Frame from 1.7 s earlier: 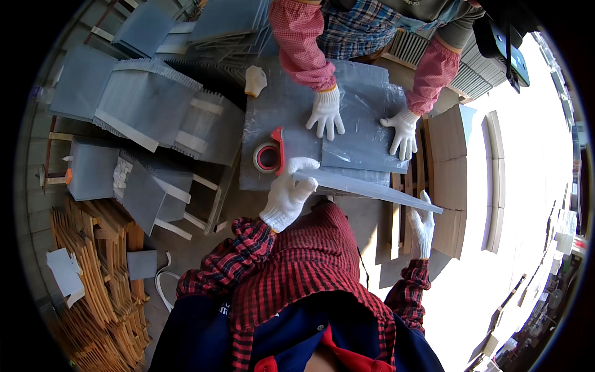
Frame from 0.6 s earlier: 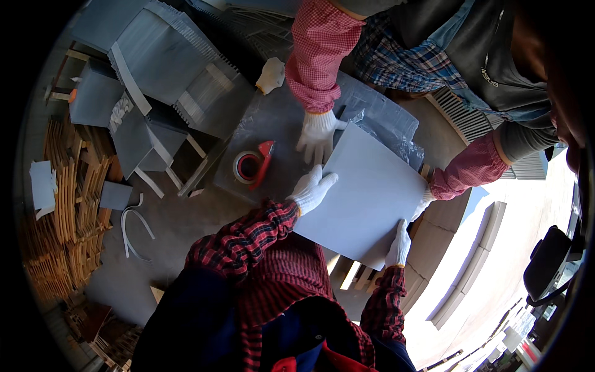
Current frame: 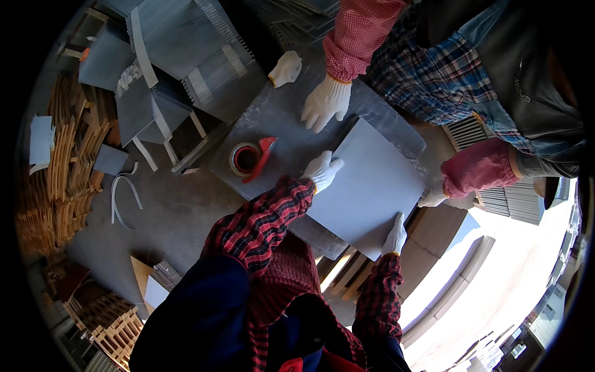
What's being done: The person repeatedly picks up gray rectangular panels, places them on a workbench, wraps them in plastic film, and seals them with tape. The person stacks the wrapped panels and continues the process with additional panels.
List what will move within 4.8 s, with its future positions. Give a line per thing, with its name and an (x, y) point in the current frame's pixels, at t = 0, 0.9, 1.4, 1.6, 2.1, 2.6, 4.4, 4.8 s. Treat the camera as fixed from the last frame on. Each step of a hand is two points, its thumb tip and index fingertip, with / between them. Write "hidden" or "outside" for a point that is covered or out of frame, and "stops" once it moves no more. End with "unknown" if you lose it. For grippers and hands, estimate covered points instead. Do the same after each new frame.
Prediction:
gray square panel: (365, 186) (363, 186) (371, 192) (366, 205) (357, 238) (357, 238) hidden hidden
loose white work glove: hidden hidden hidden hidden hidden (73, 156) (70, 78) (54, 80)
left hand: (341, 162)/(328, 159) (327, 156)/(317, 138) (315, 208)/(312, 191) (317, 211)/(315, 198) (307, 253)/(309, 236) (173, 258)/(176, 244) (77, 73)/(82, 62) (71, 72)/(79, 58)
right hand: (403, 214)/(390, 217) (394, 211)/(395, 226) (378, 235)/(376, 239) (378, 239)/(373, 243) (380, 244)/(383, 247) (259, 238)/(267, 229) (115, 74)/(117, 68) (83, 81)/(83, 75)

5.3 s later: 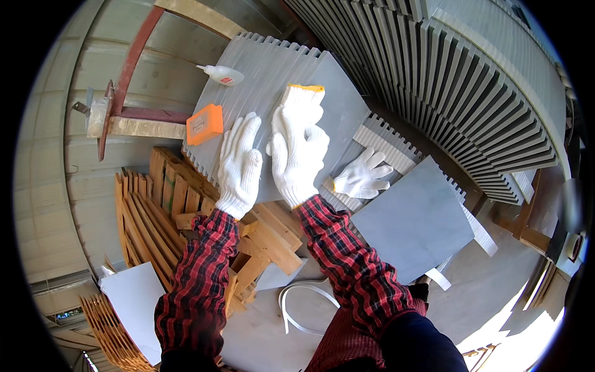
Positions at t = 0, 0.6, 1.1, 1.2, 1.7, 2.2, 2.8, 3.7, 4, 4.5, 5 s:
gray square panel: (333, 116) (333, 116) (333, 116) (333, 116) (333, 116) (333, 116) (333, 116) (333, 116) (333, 116) (296, 141) (318, 140)
loose white work glove: (301, 105) (310, 141) (346, 125) (372, 111) (325, 171) (337, 122) (325, 180) (378, 197) stops
left hand: (259, 149)/(257, 117) (260, 150)/(256, 121) (257, 151)/(254, 124) (266, 142)/(264, 112) (267, 139)/(264, 113) (268, 136)/(266, 111) (267, 134)/(267, 109) (273, 128)/(274, 106) (273, 127)/(273, 105) (273, 129)/(274, 106) (276, 128)/(279, 106)
right hand: (288, 131)/(298, 114) (310, 158)/(312, 149) (346, 124)/(343, 124) (366, 108)/(365, 109) (367, 175)/(352, 155) (334, 138)/(338, 125) (307, 202)/(312, 180) (334, 117)/(321, 82) (372, 157)/(361, 137) (329, 111)/(299, 90) (352, 129)/(332, 108)

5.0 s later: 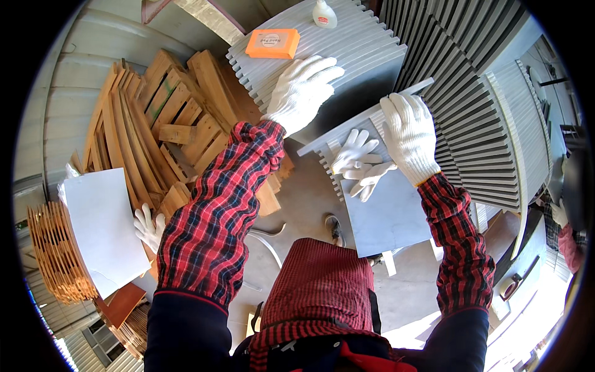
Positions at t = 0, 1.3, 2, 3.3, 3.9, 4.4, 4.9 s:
gray square panel: (364, 117) (431, 305) (442, 343) (477, 321) (480, 323) (474, 319) (483, 330)
left hand: (326, 88)/(338, 71) (364, 259)/(383, 255) (440, 323)/(429, 314) (454, 338)/(464, 327) (480, 316)/(486, 307) (471, 283)/(459, 275) (471, 314)/(462, 312)
right hand: (390, 121)/(386, 99) (444, 337)/(442, 330) (436, 355)/(431, 348) (477, 331)/(467, 325) (477, 330)/(466, 324) (475, 329)/(465, 324) (474, 336)/(472, 332)

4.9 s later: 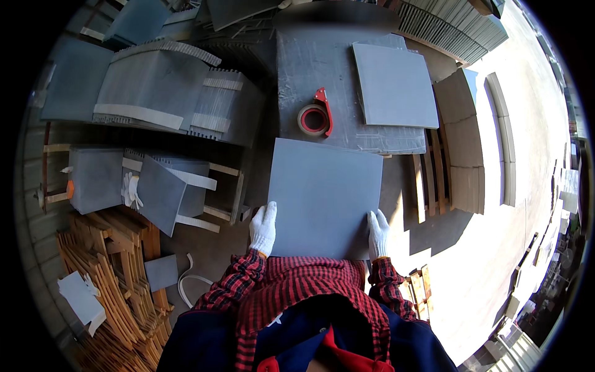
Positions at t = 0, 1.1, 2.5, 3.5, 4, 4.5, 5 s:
gray square panel: (324, 200) (403, 81) (391, 84) (384, 68) (384, 68) (384, 68) hidden
left hand: (272, 201)/(276, 207) (370, 90)/(354, 84) (380, 135)/(366, 131) (243, 274)/(244, 268) (173, 253)/(174, 250) (99, 217)/(94, 218) (90, 188)/(87, 177)
right hand: (372, 210)/(372, 207) (433, 100)/(435, 98) (434, 143)/(441, 138) (295, 198)/(299, 196) (230, 192)/(231, 190) (143, 193)/(149, 183) (135, 205)/(132, 193)

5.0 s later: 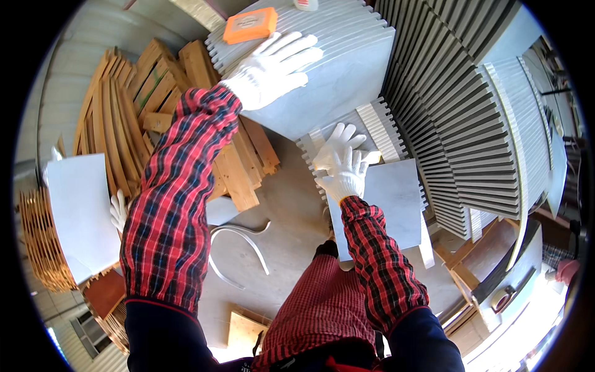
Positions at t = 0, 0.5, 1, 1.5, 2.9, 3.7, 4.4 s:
loose white work glove: (368, 159) (368, 159) (370, 167) (285, 143) (336, 118) (261, 164) (274, 170)
loose white work glove: (338, 144) (338, 144) (342, 147) (317, 101) (348, 114) (267, 147) (283, 161)
left hand: (297, 75)/(317, 52) (297, 89)/(315, 63) (290, 87)/(305, 62) (289, 83)/(307, 64) (287, 85)/(301, 67) (280, 79)/(297, 63) (291, 79)/(309, 63)
right hand: (324, 173)/(334, 154) (333, 169)/(345, 146) (340, 166)/(347, 140) (275, 121)/(300, 99) (352, 109)/(358, 110) (269, 143)/(270, 137) (269, 166)/(275, 158)

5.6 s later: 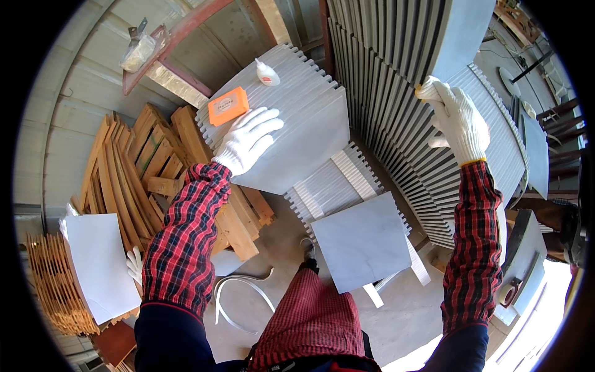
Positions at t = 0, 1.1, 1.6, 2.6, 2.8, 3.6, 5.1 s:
gray square panel: (302, 147) (302, 147) (302, 147) (326, 179) (319, 194) (361, 249) (334, 233)
gray square panel: hidden hidden hidden (299, 146) (299, 146) (299, 146) (311, 152)
loose white work glove: (437, 112) (467, 126) (477, 136) stops
loose white work glove: (435, 98) (466, 115) (475, 120) stops
left hand: (271, 136)/(279, 122) (275, 138)/(275, 120) (246, 167)/(246, 167) (293, 208)/(291, 194) (286, 226)/(287, 212) (333, 250)/(322, 256) (258, 188)/(248, 181)
right hand: (434, 104)/(436, 90) (464, 126)/(464, 104) (386, 107)/(397, 84) (372, 149)/(379, 136) (372, 165)/(384, 148) (380, 200)/(394, 201) (348, 109)/(373, 99)

